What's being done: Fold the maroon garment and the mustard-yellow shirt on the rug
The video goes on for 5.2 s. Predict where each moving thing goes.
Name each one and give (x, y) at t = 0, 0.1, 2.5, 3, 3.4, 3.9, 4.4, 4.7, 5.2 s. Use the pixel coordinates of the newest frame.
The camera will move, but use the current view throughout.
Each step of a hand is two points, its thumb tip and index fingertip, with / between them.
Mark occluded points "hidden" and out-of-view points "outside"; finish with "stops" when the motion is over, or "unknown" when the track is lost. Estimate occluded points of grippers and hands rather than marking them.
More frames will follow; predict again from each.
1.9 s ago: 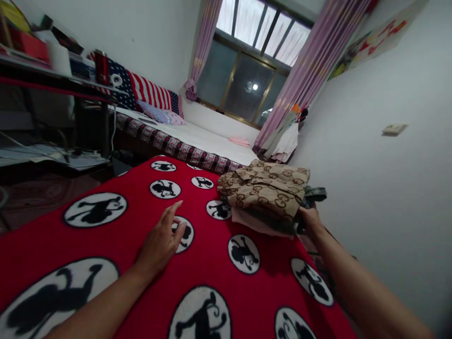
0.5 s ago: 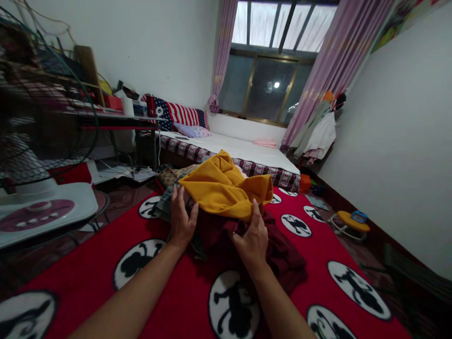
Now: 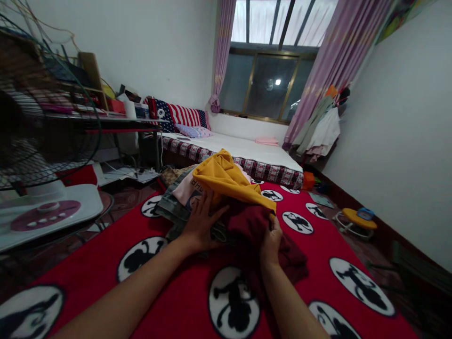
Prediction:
maroon zip-neck sweatshirt: (258, 235) (256, 237) (255, 308) (250, 295) (252, 290) (253, 306) outside outside (262, 299)
mustard-yellow shirt: (227, 179) (228, 180) (220, 186) (224, 185) (222, 164) (222, 171) (213, 171) stops
stack of brown patterned, grey and pink clothes: (182, 196) (182, 193) (192, 192) stops
left hand: (221, 243)/(228, 208) (218, 237)/(225, 203) (193, 196)/(193, 191) (212, 205)/(216, 196) (212, 139)/(211, 138) (211, 178)/(212, 170) (238, 241)/(241, 230) (237, 240)/(239, 230) (228, 225)/(231, 225)
right hand: (266, 216)/(264, 209) (255, 217)/(266, 207) (298, 200)/(309, 178) (252, 228)/(249, 224) (250, 229)/(247, 228) (250, 229)/(246, 229) (274, 230)/(271, 231) (290, 329)/(297, 280) unknown

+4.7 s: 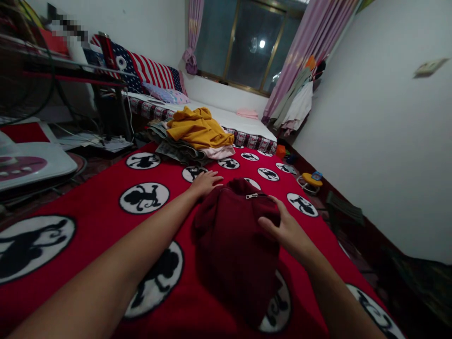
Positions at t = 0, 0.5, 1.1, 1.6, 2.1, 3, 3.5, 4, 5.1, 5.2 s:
maroon zip-neck sweatshirt: (239, 243) (241, 213) (243, 190) (241, 190) (231, 183) (240, 173) (241, 171) (235, 204) (223, 220) (222, 224)
left hand: (222, 185)/(223, 179) (214, 173)/(217, 175) (204, 161)/(206, 162) (217, 170)/(219, 164) (177, 155)/(170, 146) (227, 202)/(238, 193) (218, 178)/(225, 178) (177, 193)/(179, 191) unknown

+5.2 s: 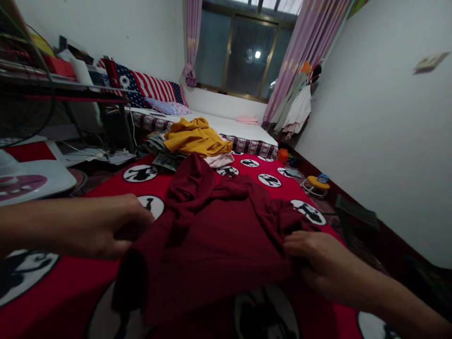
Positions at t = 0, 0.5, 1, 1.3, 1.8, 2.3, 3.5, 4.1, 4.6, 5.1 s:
maroon zip-neck sweatshirt: (219, 240) (229, 244) (207, 249) (218, 245) (221, 224) (222, 225) (229, 228) (227, 224) (230, 219) (227, 206)
right hand: (311, 272)/(299, 275) (264, 216)/(270, 193) (262, 204)/(276, 192) (252, 197)/(265, 183) (274, 173)/(278, 165) (279, 207)/(278, 202) (250, 188)/(252, 187) (266, 176)/(263, 173) (277, 162)/(276, 156) (257, 211)/(251, 195)

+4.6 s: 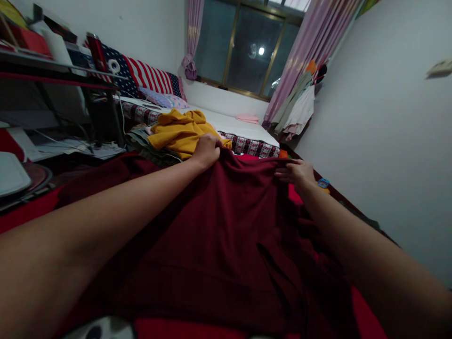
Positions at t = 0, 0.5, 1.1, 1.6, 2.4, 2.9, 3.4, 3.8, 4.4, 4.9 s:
maroon zip-neck sweatshirt: (226, 235) (223, 223) (233, 226) (225, 260) (222, 245) (216, 249) (226, 253) (226, 253) (221, 247) (228, 248)
left hand: (218, 150)/(223, 149) (213, 209)/(220, 204) (143, 250)/(176, 254) (95, 307)/(103, 312) (173, 190)/(167, 187) (151, 159)/(154, 157) (225, 193)/(219, 181) (222, 195)/(223, 190) (222, 194)/(221, 186) (221, 193)/(221, 186)
right hand: (284, 167)/(283, 160) (261, 231)/(253, 207) (354, 291)/(346, 295) (341, 309)/(325, 281) (224, 228)/(221, 224) (210, 243)/(211, 217) (212, 242)/(212, 219) (217, 245)/(215, 226) (355, 257)/(358, 245) (414, 242)/(399, 236)

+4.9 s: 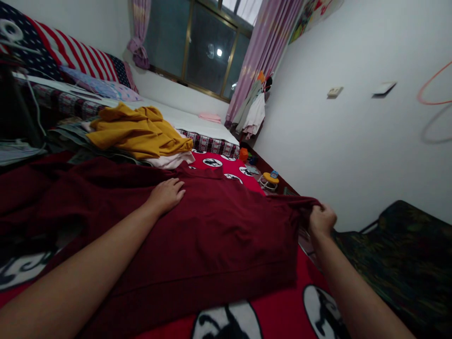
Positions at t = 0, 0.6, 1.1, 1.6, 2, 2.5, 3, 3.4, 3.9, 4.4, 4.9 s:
maroon zip-neck sweatshirt: (194, 240) (186, 241) (187, 241) (192, 230) (196, 230) (200, 219) (196, 217) (196, 217) (195, 211) (186, 247) (178, 241)
left hand: (184, 190)/(184, 184) (184, 190)/(184, 184) (185, 191)/(184, 184) (179, 184)/(182, 171) (184, 177)/(183, 173) (201, 175)/(198, 159) (202, 200)/(204, 188) (166, 237)/(177, 212) (107, 241)/(132, 244) (102, 296)/(122, 282) (131, 176)/(133, 174)
right hand: (314, 204)/(308, 203) (247, 216)/(251, 198) (286, 214)/(278, 212) (230, 184)/(238, 173) (231, 186)/(235, 185) (235, 178)/(239, 174) (227, 190)/(232, 184) (228, 245)/(223, 218) (258, 234)/(246, 236) unknown

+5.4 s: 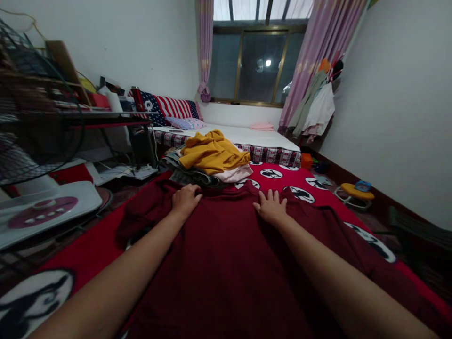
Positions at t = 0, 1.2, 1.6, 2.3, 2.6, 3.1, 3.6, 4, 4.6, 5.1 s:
maroon zip-neck sweatshirt: (230, 264) (252, 280) (264, 293) (260, 284) (274, 287) (280, 289) (313, 301) (290, 274) (285, 261) (282, 252)
left hand: (201, 194)/(200, 191) (236, 74)/(245, 88) (237, 204)/(232, 199) (173, 285)/(167, 279) (203, 268)/(189, 262) (222, 264)/(206, 258) (300, 330)/(294, 337) (253, 234)/(261, 228) (255, 238)/(259, 222) (257, 244)/(266, 218)
right hand: (250, 203)/(256, 191) (300, 188)/(290, 181) (276, 189)/(274, 182) (264, 199)/(268, 197) (280, 185)/(282, 182) (290, 185)/(292, 186) unknown

